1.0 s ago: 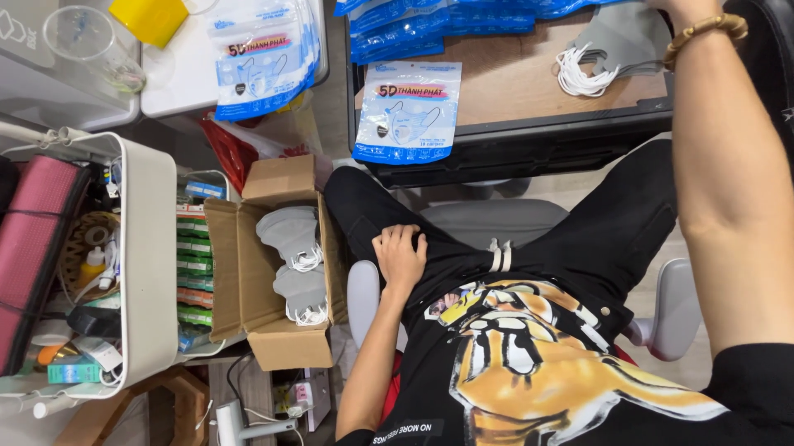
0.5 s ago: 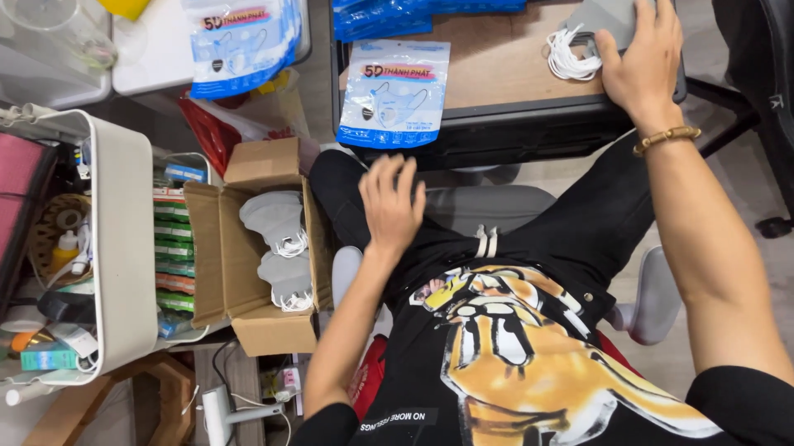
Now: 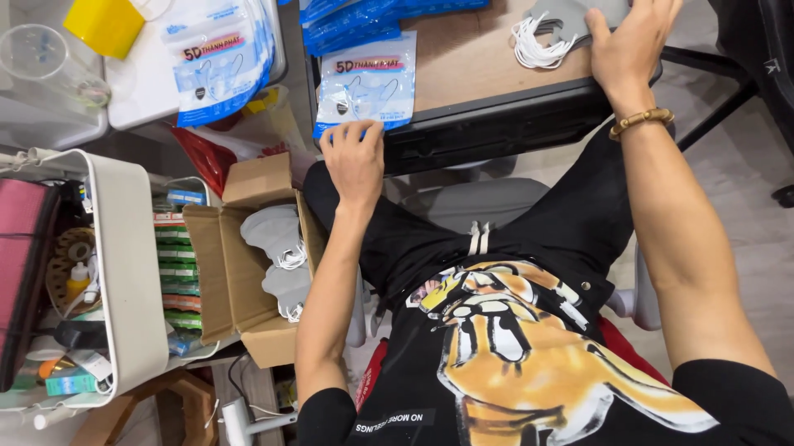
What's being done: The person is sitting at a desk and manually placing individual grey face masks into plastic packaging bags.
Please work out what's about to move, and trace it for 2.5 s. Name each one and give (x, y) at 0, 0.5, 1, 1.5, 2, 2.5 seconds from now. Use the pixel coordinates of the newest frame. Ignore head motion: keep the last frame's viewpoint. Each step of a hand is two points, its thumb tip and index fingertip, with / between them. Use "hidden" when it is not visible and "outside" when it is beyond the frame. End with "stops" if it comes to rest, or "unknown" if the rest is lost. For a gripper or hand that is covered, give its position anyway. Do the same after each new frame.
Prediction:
stack of grey face masks: (564, 21) (564, 21) (564, 21) (571, 15) (569, 9) (583, 11)
left hand: (375, 125)/(380, 127) (376, 140)/(380, 132) (384, 111)/(369, 95) (395, 70)/(387, 69) (412, 9)/outside (410, 14)/outside
right hand: (592, 7)/outside (595, 11)/(625, 9) (620, 8)/outside (628, 11)/(627, 14) (637, 15)/(633, 16) (662, 1)/outside

